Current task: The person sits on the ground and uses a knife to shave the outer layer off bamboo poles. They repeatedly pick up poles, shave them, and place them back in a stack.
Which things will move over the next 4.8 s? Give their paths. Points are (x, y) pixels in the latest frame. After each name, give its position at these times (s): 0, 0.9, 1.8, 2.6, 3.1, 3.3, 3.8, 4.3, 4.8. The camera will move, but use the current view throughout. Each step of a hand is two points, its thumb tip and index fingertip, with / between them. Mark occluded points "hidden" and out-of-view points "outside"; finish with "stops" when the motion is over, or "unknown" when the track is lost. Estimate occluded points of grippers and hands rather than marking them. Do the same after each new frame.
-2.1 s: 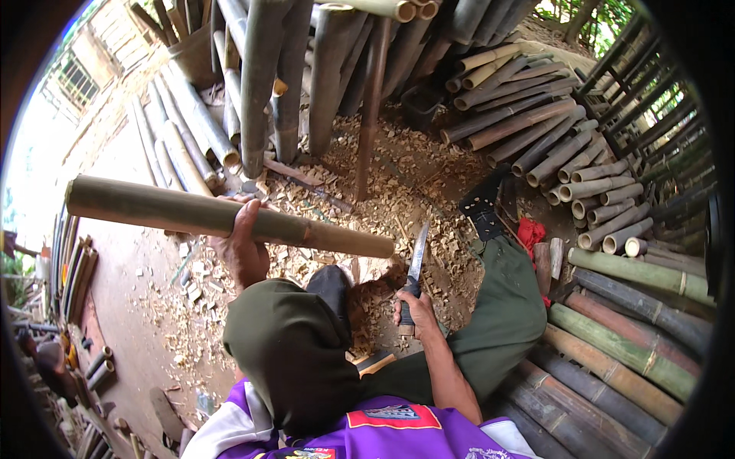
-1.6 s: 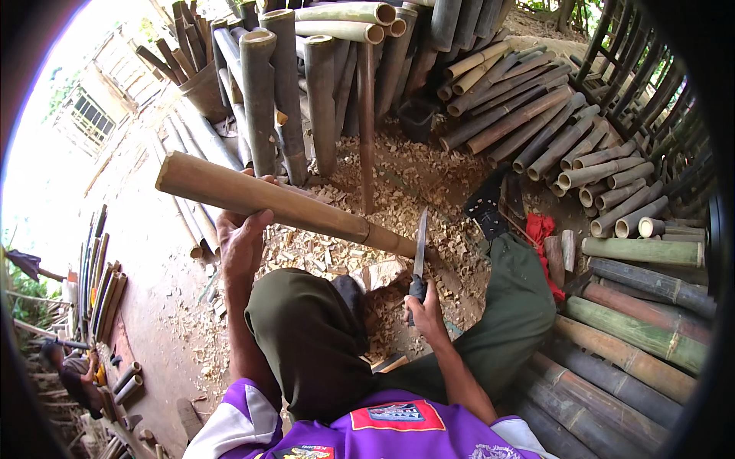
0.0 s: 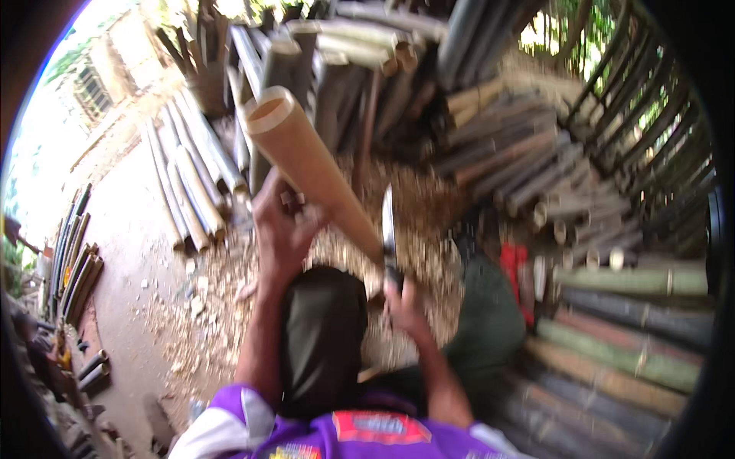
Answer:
knife with dark handle: (389, 247) (396, 291) (409, 259) (365, 255) (328, 280) (330, 273) (356, 249) (344, 262) (323, 259)
tan and green shaved bamboo pole: (316, 172) (285, 213) (292, 207) (276, 245) (261, 256) (258, 255) (261, 253) (258, 257) (253, 262)
left hand: (326, 197)/(302, 167) (287, 215)/(266, 187) (285, 211)/(269, 174) (265, 251)/(244, 220) (252, 253)/(230, 238) (253, 251)/(226, 231) (261, 269)/(221, 232) (254, 270)/(222, 234) (243, 276)/(200, 243)
right hand: (384, 277)/(388, 276) (392, 322)/(401, 319) (399, 302)/(411, 295) (353, 288)/(364, 276) (332, 293)/(345, 283) (332, 289)/(343, 280) (346, 283)/(359, 275) (340, 287)/(353, 274) (327, 295)/(340, 285)

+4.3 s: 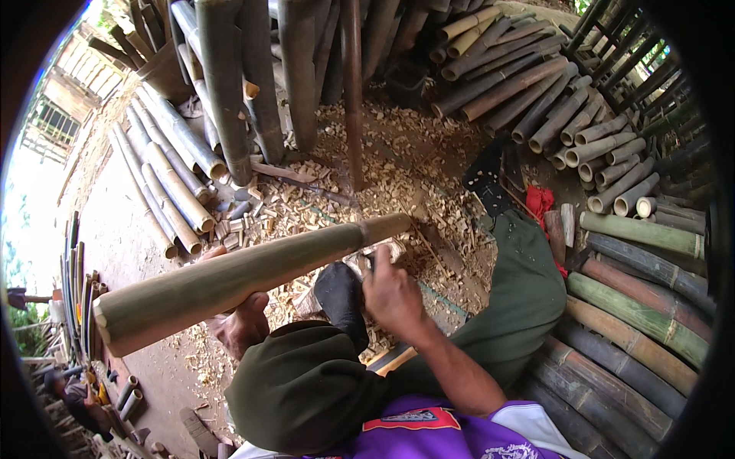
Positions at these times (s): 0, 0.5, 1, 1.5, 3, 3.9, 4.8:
knife with dark handle: (366, 243) (340, 242) (364, 234) (380, 247) (402, 242) (432, 257) (427, 278)
tan and green shaved bamboo pole: (258, 271) (254, 277) (260, 268) (270, 276) (275, 287) (256, 224) (185, 175)
left hand: (257, 294)/(207, 250) (245, 303)/(185, 268) (237, 298)/(200, 242) (235, 305)/(205, 257) (242, 333)/(217, 266) (288, 222)/(266, 219) (247, 206)/(240, 204)
right hand: (366, 276)/(379, 256) (351, 287)/(365, 271) (375, 278)/(386, 259) (377, 280)/(389, 261) (397, 284)/(409, 269) (437, 287)/(447, 271) (423, 303)/(440, 279)

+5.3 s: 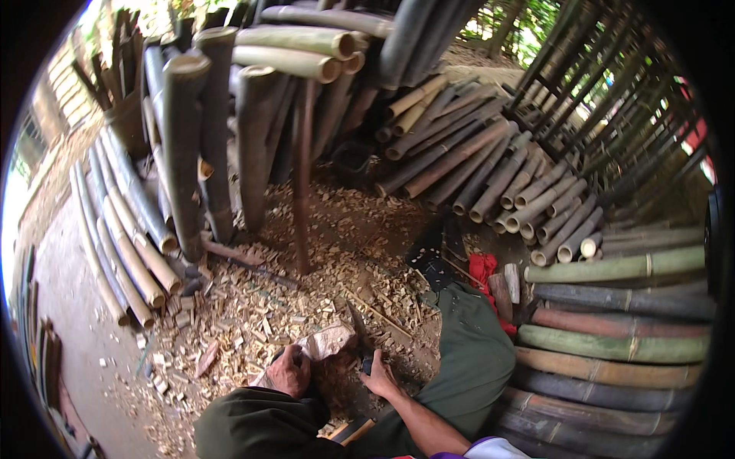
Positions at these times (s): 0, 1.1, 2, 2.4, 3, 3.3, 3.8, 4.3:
pale green bamboo pole: (293, 40) (293, 40) (282, 37) (296, 29) (134, 144) (149, 254) (141, 242) (141, 242)
left hand: (303, 355)/(299, 350) (300, 349)/(294, 346) (307, 349)/(300, 347) (308, 349)/(301, 347) (314, 356)/(308, 357) (310, 360)/(304, 361) (308, 362)/(302, 364) (293, 366)/(286, 368)
right hand: (360, 373)/(379, 351) (351, 369)/(370, 346) (317, 52)/(334, 41) (396, 57)/(381, 76) (238, 263)/(232, 236) (188, 294)/(190, 290) (187, 309)/(193, 287) (288, 383)/(268, 370)

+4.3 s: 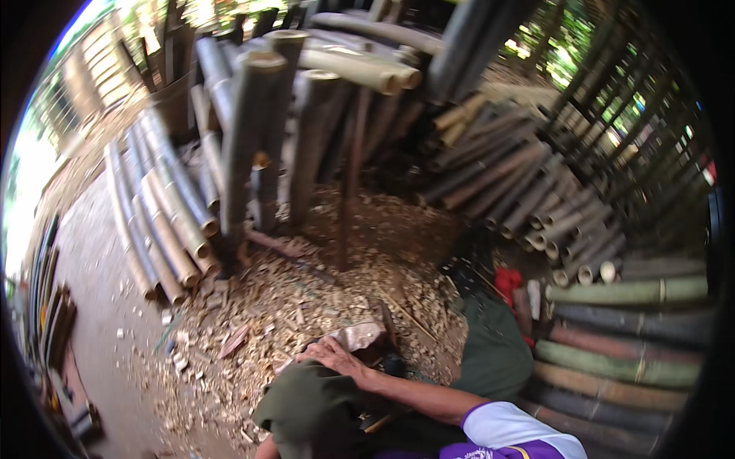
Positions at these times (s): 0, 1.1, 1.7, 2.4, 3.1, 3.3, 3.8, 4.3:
reddish-brown bamboo pole: (494, 176) (497, 174) (494, 193) (401, 236) (403, 225) (436, 237) (484, 193) (495, 192)
dark grey-brown bamboo pole: (511, 190) (511, 190) (511, 190) (508, 178) (512, 163) (512, 163) (512, 163) (508, 172)
left hand: (324, 356)/(318, 357) (348, 327)/(345, 318) (368, 281)/(367, 277) (332, 308)/(324, 285) (369, 292)/(358, 267) (393, 265)/(385, 241) (346, 304)/(347, 295) (341, 317)/(341, 311)
right hand: (317, 372)/(300, 357) (452, 199)/(469, 207) (464, 207)/(469, 209) (466, 220)/(465, 220) (405, 261)/(398, 265) (406, 265)/(413, 264) (474, 194)/(491, 197) (474, 209)/(491, 217)

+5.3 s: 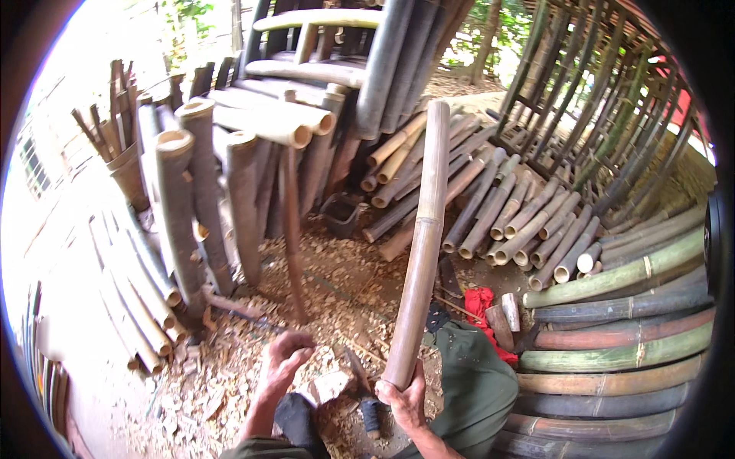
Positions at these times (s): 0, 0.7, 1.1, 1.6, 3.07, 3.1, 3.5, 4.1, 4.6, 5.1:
knife with dark handle: (364, 390) (364, 390) (369, 387) (332, 378) (325, 378) (325, 374) (323, 375) (332, 379) (330, 379) (324, 370)
dark grey-brown bamboo pole: (425, 241) (210, 371) (200, 380) (206, 383) (198, 382) (198, 382) (199, 385) (193, 378) (196, 381) (194, 385)
left hand: (309, 353)/(310, 338) (217, 358)/(216, 353) (213, 366)/(206, 365) (208, 368)/(201, 370) (202, 368)/(191, 369) (203, 368)/(192, 368) (185, 367)/(182, 368) (199, 364)/(184, 364) (188, 370)/(177, 362) (184, 372)/(174, 367)
right hand: (382, 383)/(400, 360) (364, 394)/(382, 383) (369, 400)/(378, 394) (346, 409)/(355, 393) (342, 409)/(354, 401) (341, 409)/(354, 401) (339, 409)/(353, 401) (342, 404)/(354, 400) stops

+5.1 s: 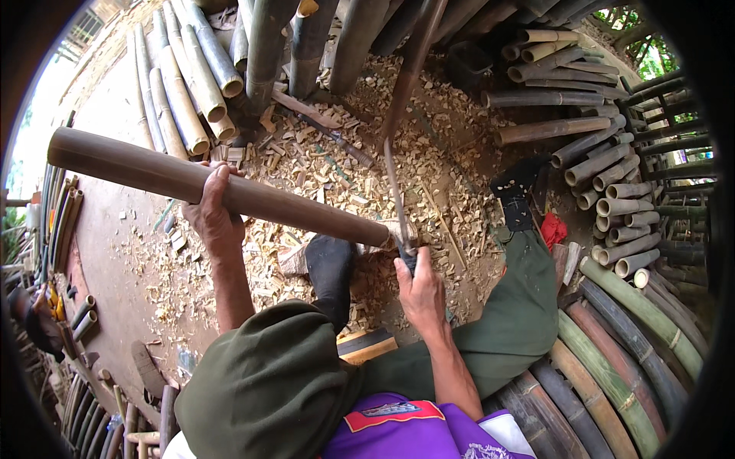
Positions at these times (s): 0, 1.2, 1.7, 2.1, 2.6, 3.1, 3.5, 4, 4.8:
knife with dark handle: (400, 216) (388, 221) (411, 222) (409, 212) (411, 225) (398, 228) (396, 248) (394, 223) (399, 236)
dark grey-brown bamboo pole: (227, 190) (226, 192) (225, 193) (226, 192) (231, 183) (225, 187) (225, 194) (221, 188) (224, 205)
left hand: (223, 169)/(210, 161) (223, 166)/(209, 164) (224, 175)/(210, 161) (219, 169)/(205, 169) (229, 165)/(213, 156) (227, 180)/(209, 158) (217, 170)/(202, 162) (221, 167)/(203, 156) (220, 204)/(202, 170)

